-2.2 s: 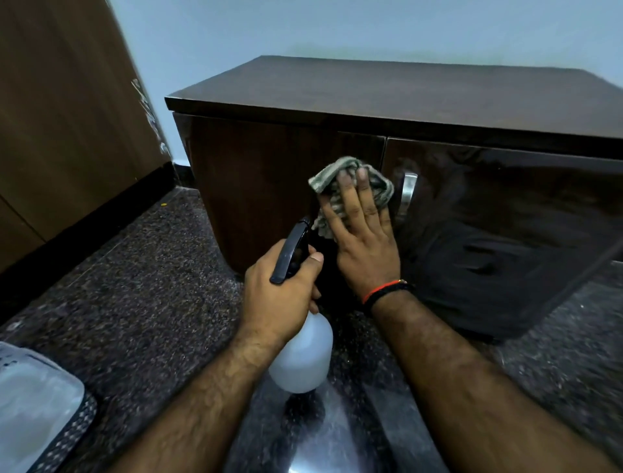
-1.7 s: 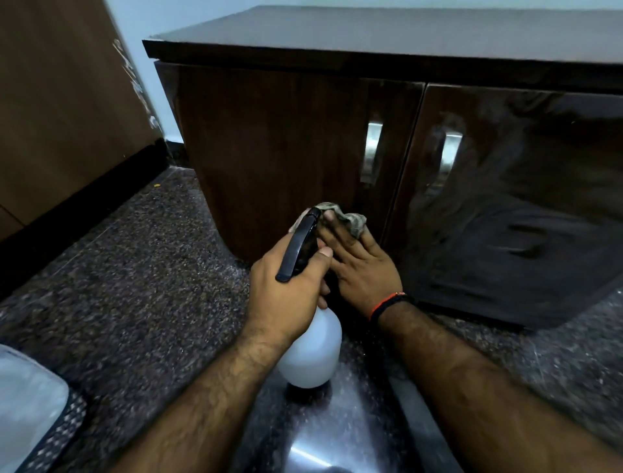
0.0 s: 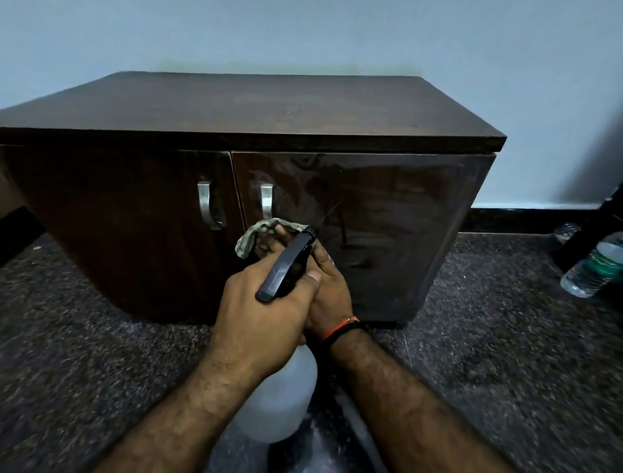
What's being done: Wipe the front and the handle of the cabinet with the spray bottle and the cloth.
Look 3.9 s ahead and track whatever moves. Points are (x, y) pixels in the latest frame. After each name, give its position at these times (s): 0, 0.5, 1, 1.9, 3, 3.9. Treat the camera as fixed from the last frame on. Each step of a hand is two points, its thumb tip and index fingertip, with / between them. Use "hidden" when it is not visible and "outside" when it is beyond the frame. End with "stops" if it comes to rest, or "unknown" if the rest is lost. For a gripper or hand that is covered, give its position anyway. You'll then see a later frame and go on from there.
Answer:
white spray bottle with black trigger: (282, 361) (289, 357) (299, 358) (321, 355) (235, 339) (337, 337)
green striped cloth: hidden (329, 243) (382, 248) (432, 210) (247, 170) (417, 183)
left hand: (314, 269)/(320, 273) (310, 272)/(314, 285) (318, 278)/(318, 296) (336, 280)/(337, 292) (248, 262)/(250, 267) (354, 260)/(356, 266)

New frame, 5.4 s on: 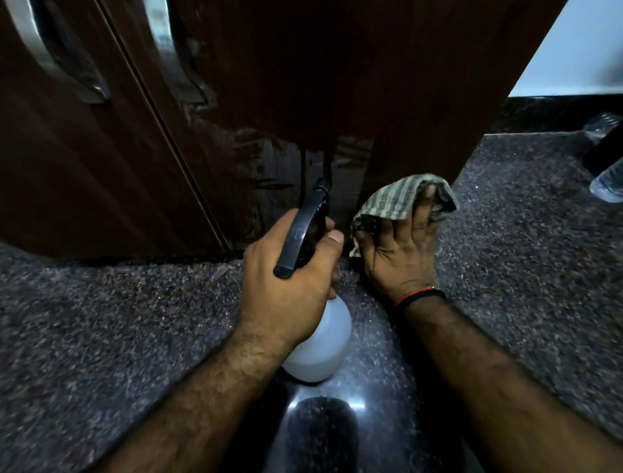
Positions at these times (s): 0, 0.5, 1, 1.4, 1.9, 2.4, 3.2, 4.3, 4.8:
white spray bottle with black trigger: (316, 307) (232, 310) (208, 320) (254, 331) (312, 331) (325, 319) (345, 255) (305, 249) (178, 283)
green striped cloth: (401, 203) (313, 185) (208, 164) (254, 219) (368, 221) (405, 173) (450, 11) outside (309, 18)
left hand: (333, 229)/(331, 231) (243, 224)/(246, 228) (214, 234)/(219, 240) (261, 253)/(264, 250) (323, 255)/(321, 258) (336, 238)/(338, 239) (366, 135)/(354, 149) (321, 122)/(321, 128) (168, 178)/(180, 175)

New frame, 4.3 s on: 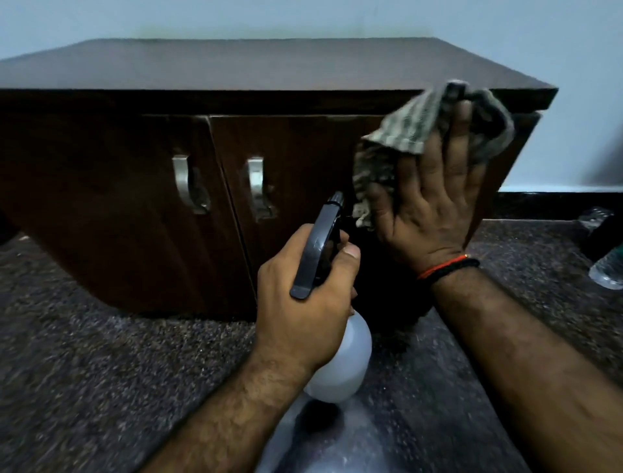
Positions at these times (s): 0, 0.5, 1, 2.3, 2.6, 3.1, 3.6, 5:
white spray bottle with black trigger: (336, 327) (245, 344) (216, 358) (171, 362) (192, 367) (227, 373) (260, 366) (234, 321)
green striped cloth: (428, 132) (343, 175) (274, 210) (190, 192) (210, 212) (227, 276) (328, 281) (237, 123)
left hand: (350, 246)/(349, 246) (248, 271)/(253, 267) (223, 284)/(227, 282) (170, 291)/(176, 284) (195, 297)/(200, 294) (233, 309)/(236, 307) (267, 306)/(270, 304) (243, 244)/(247, 241)

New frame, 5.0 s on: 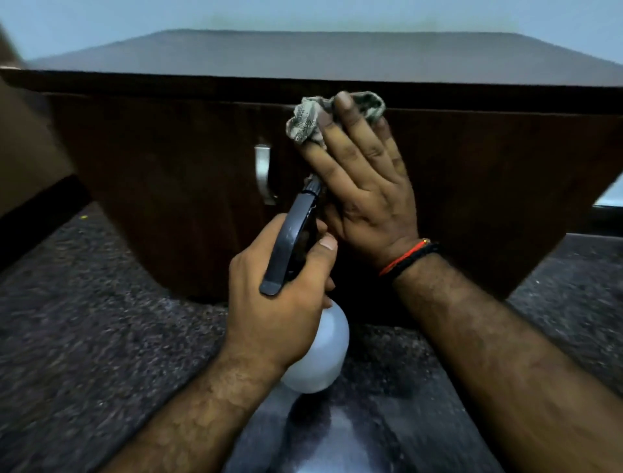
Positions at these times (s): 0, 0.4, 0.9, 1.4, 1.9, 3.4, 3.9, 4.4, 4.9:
white spray bottle with black trigger: (313, 314) (266, 301) (298, 278) (403, 300) (363, 347) (131, 337) (114, 300) (78, 301) (48, 318)
green striped cloth: (329, 115) (264, 116) (268, 122) (475, 150) (488, 227) (117, 225) (99, 109) (73, 103) (47, 155)
left hand: (327, 237)/(327, 235) (268, 218)/(274, 217) (303, 186)/(307, 191) (416, 215)/(416, 216) (376, 274)/(377, 277) (127, 275)/(135, 276) (108, 235)/(117, 232) (59, 215)/(78, 215) (35, 236)/(50, 236)
right hand: (327, 165)/(311, 127) (278, 160)/(255, 127) (290, 163)/(270, 131) (457, 183)/(466, 132) (456, 246)/(481, 209) (138, 257)/(108, 225) (131, 156)/(87, 105) (109, 159)/(63, 107) (77, 188)/(45, 153)

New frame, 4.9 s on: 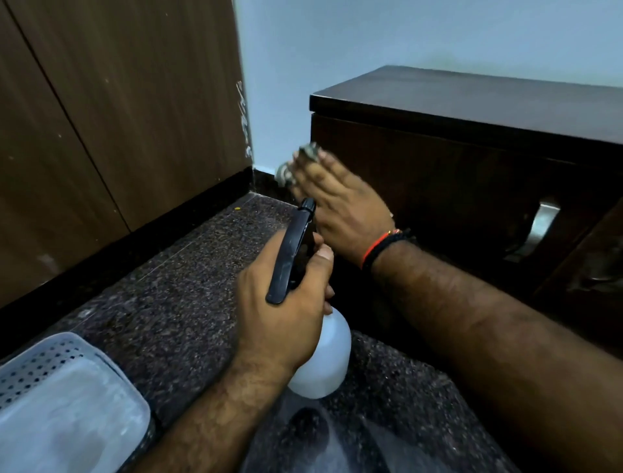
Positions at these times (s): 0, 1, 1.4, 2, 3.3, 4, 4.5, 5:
white spray bottle with black trigger: (317, 324) outside (602, 421) (605, 431) (519, 391) (529, 380) (569, 263) outside
green striped cloth: (297, 166) (585, 259) outside outside (536, 229) (543, 237) outside outside
left hand: (325, 247)/(326, 247) outside outside/(614, 314) outside/(620, 322) (546, 299)/(536, 296) (558, 281)/(542, 276) (584, 152)/(580, 158) outside
right hand: (308, 198)/(295, 164) (566, 311)/(577, 269) outside (616, 254)/outside (515, 228)/(537, 199) (548, 210)/(553, 208) outside outside

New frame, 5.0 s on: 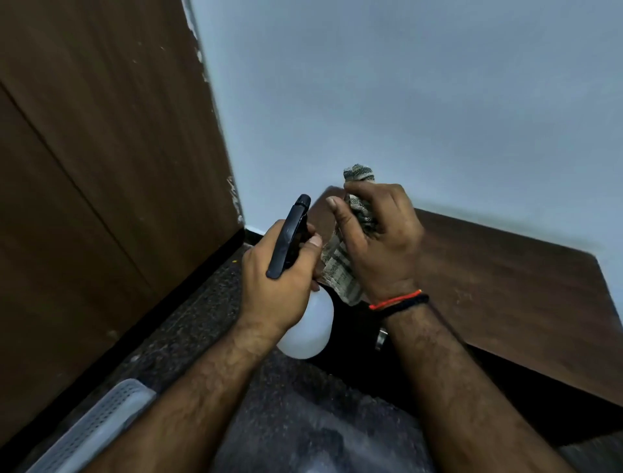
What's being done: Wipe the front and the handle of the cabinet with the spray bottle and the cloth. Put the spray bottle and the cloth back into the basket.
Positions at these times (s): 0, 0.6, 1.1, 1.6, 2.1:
white spray bottle with black trigger: (304, 297) (7, 295) outside outside outside
green striped cloth: (350, 234) (93, 156) outside (2, 453) (117, 453)
left hand: (312, 238)/(310, 240) (8, 205)/(12, 195) outside outside outside
right hand: (341, 198)/(353, 191) (36, 113)/(69, 79) outside outside (112, 449)/(91, 431)

